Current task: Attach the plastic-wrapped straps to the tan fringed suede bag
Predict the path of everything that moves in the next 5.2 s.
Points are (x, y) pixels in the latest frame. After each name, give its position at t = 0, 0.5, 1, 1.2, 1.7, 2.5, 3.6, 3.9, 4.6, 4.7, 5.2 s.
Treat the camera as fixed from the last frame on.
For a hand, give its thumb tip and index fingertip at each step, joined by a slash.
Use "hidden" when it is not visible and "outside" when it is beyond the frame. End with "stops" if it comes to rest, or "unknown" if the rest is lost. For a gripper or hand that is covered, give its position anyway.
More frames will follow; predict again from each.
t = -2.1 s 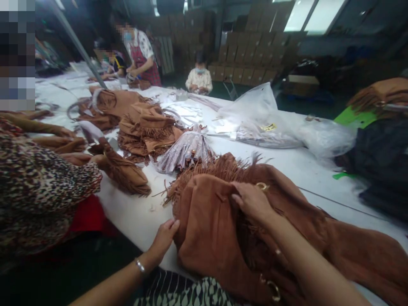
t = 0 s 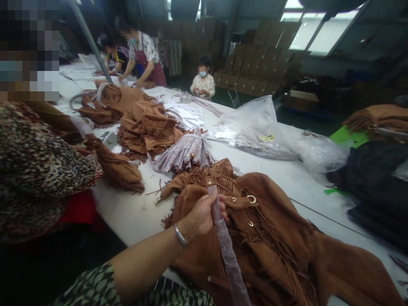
plastic-wrapped strap: (226, 247) (234, 280) (245, 293) (246, 281) (272, 267) (276, 257) (248, 244) (262, 248) (255, 250) (264, 255) (274, 257)
left hand: (218, 192)/(224, 199) (240, 227)/(240, 239) unknown

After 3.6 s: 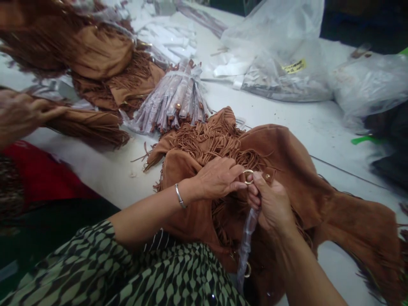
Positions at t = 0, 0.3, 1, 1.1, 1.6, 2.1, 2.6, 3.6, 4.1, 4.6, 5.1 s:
tan fringed suede bag: (194, 208) (195, 206) (193, 209) (193, 210) (193, 212) (191, 217) (191, 216) (189, 214) stops
plastic-wrapped strap: (249, 229) (268, 239) (257, 238) (270, 244) (286, 251) (290, 252) (288, 251) (267, 229) (259, 226) (243, 214) (245, 215)
left hand: (250, 185)/(240, 173) (248, 198)/(237, 181) (244, 195)/(233, 181) (244, 195)/(232, 182) (245, 203)/(232, 184) (239, 196)/(228, 184) (232, 200)/(226, 190) (228, 205)/(224, 190) (223, 191)/(217, 186) (220, 190)/(214, 179) (218, 187)/(216, 182)
right hand: (253, 170)/(252, 177) (250, 177)/(248, 188) (260, 178)/(248, 189) (272, 181)/(254, 195) (247, 194)/(250, 204) (250, 201)/(250, 209) (237, 209)/(241, 214) (228, 190)/(237, 193) (222, 185)/(232, 191) (227, 180)/(236, 188) (224, 180)/(234, 188)

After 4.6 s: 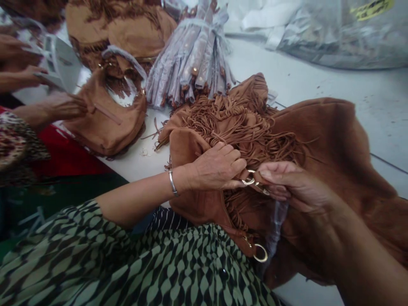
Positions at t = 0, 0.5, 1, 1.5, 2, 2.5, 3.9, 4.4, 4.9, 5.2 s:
tan fringed suede bag: (203, 200) (204, 199) (205, 196) (205, 182) (207, 169) (199, 175) (195, 146) stops
plastic-wrapped strap: (279, 217) (280, 218) (307, 200) (280, 192) (272, 185) hidden (296, 122) (340, 132) (325, 149) (316, 159)
left hand: (245, 182)/(237, 168) (242, 178)/(239, 172) (264, 158)/(256, 151) (262, 135)/(260, 120) (225, 216)/(226, 212) (207, 221)/(210, 202) (314, 117)/(324, 127) unknown
right hand: (261, 174)/(270, 183) (256, 173)/(267, 182) (282, 146)/(289, 159) (338, 209)/(324, 194) (268, 224)/(261, 209) unknown

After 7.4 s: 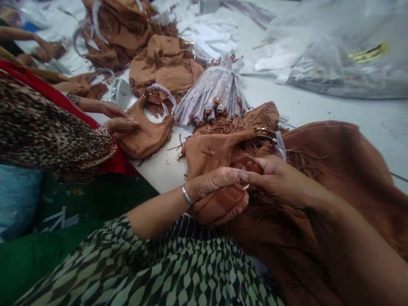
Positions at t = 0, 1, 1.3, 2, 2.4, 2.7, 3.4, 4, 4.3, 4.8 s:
plastic-wrapped strap: (281, 151) (271, 152) (272, 156) (279, 158) (290, 163) (300, 167) (305, 174) (314, 180) (312, 182) (315, 175)
left hand: (243, 174)/(251, 183) (240, 180)/(251, 185) (244, 178)/(251, 192) (251, 188)/(254, 197) (262, 195)/(253, 200) (263, 200)/(254, 202) (265, 205)/(256, 201) (264, 204)/(256, 200) (263, 206)/(255, 200) (268, 205)/(259, 200)
right hand: (238, 174)/(248, 185) (246, 175)/(246, 177) (248, 183)/(249, 183) (254, 188)/(251, 188) (265, 190)/(259, 186) (283, 197)/(277, 193) (275, 205)/(273, 200) (279, 205)/(282, 210) (280, 204)/(284, 211) (289, 204)/(283, 202)

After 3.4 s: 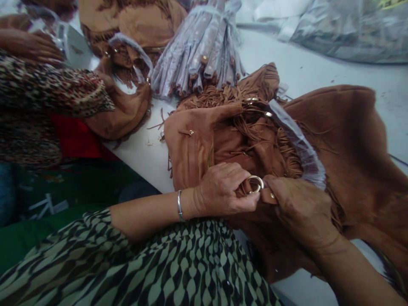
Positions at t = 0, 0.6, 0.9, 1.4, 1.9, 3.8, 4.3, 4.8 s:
plastic-wrapped strap: (307, 153) (317, 160) (314, 162) (317, 153) (307, 149) (302, 143) (304, 152) (292, 155)
left hand: (256, 191)/(247, 186) (255, 189)/(246, 183) (254, 190)/(246, 183) (259, 190)/(250, 183) (257, 194)/(253, 180) (244, 179)/(243, 178) (259, 190)/(245, 187) (263, 194)/(244, 185)
right hand: (267, 188)/(265, 183) (271, 189)/(275, 193) (273, 187)/(276, 195) (282, 186)/(276, 184) (272, 186)/(268, 184) (264, 174)/(257, 173) (272, 185)/(262, 171) (271, 188)/(260, 175)

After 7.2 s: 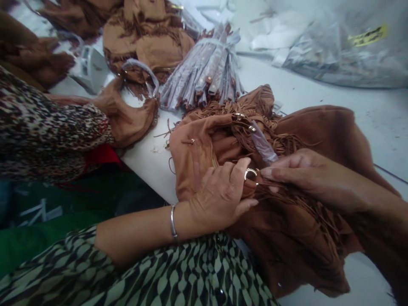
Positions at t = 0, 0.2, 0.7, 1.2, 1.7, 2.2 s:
tan fringed suede bag: (204, 162) (197, 161) (184, 162) (184, 166) (186, 161) (186, 161)
plastic-wrapped strap: (268, 153) (263, 151) (247, 157) (252, 157) (247, 155) (245, 154)
left hand: (258, 201)/(250, 160) (244, 183)/(234, 155) (226, 189)/(215, 183) (222, 198)/(214, 187) (229, 199)/(219, 172) (226, 189)/(225, 165)
right hand: (261, 171)/(277, 191) (246, 176)/(261, 194) (225, 188)/(250, 207) (223, 195)/(237, 206) (224, 183)/(229, 189) (226, 181)/(242, 191)

